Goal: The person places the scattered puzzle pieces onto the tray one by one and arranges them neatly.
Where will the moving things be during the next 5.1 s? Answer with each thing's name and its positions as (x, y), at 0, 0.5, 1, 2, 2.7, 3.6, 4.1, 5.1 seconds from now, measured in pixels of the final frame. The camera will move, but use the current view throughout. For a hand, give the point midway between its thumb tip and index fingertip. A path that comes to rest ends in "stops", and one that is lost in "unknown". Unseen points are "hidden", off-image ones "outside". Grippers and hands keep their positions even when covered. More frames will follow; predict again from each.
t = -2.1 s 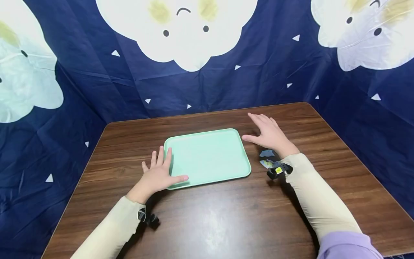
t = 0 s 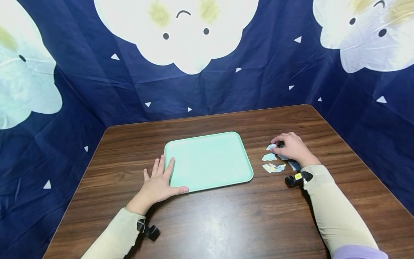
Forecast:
pale blue puzzle piece: (271, 147) (271, 147) (268, 144) (259, 141) (248, 139) (237, 138) (232, 140) (231, 140)
right hand: (267, 146) (267, 147) (264, 145) (255, 141) (243, 139) (230, 138) (226, 140) (223, 141)

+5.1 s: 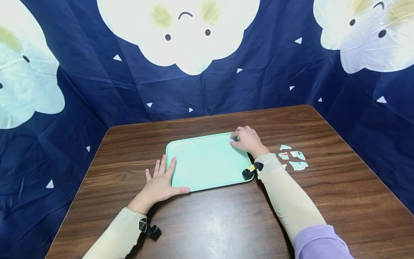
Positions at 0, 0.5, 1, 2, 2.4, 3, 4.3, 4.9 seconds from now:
small triangular pale blue puzzle piece: (285, 147) (285, 147) (285, 147) (285, 147) (285, 147) (285, 147) (283, 147) (276, 144)
right hand: (225, 141) (225, 140) (231, 136) (257, 137) (266, 139) (276, 144) (277, 146) (272, 144)

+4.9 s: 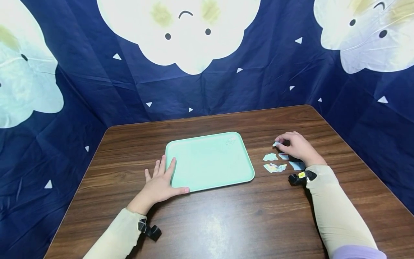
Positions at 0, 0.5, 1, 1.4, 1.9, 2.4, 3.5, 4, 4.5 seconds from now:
small triangular pale blue puzzle piece: (276, 144) (266, 142) (259, 140) (253, 140) (245, 138) (237, 138) (225, 138) (221, 139) (218, 142)
right hand: (272, 144) (262, 141) (254, 140) (249, 138) (240, 137) (233, 137) (219, 136) (214, 138) (212, 141)

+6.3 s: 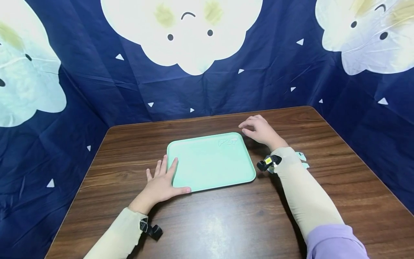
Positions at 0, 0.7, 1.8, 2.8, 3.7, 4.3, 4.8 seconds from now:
pale blue puzzle piece with red mark: hidden (285, 157) (285, 157) (285, 156) (273, 152) (261, 148) (252, 145)
right hand: (236, 129) (265, 134) (277, 152) (277, 157) (266, 153) (255, 149) (244, 146)

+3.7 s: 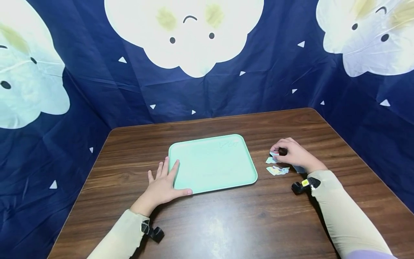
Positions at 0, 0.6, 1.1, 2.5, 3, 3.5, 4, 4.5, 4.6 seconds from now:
pale blue puzzle piece with red mark: (274, 153) (263, 150) (253, 146) (228, 141) (220, 142) (214, 145) stops
right hand: (268, 155) (256, 151) (246, 148) (220, 144) (211, 144) (206, 145) (204, 148) stops

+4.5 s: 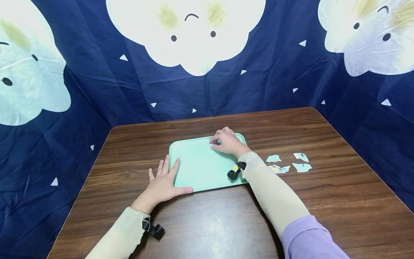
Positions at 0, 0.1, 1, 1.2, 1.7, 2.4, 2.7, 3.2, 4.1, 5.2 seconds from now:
pale blue puzzle piece with dark mark: (301, 157) (301, 157) (301, 157) (301, 157) (301, 157) (301, 157) (301, 157) (300, 156) (298, 155) (291, 150)
right hand: (204, 146) (204, 146) (227, 134) (235, 134) (259, 137) (282, 147) (288, 152) (290, 155) (289, 154) (281, 149)

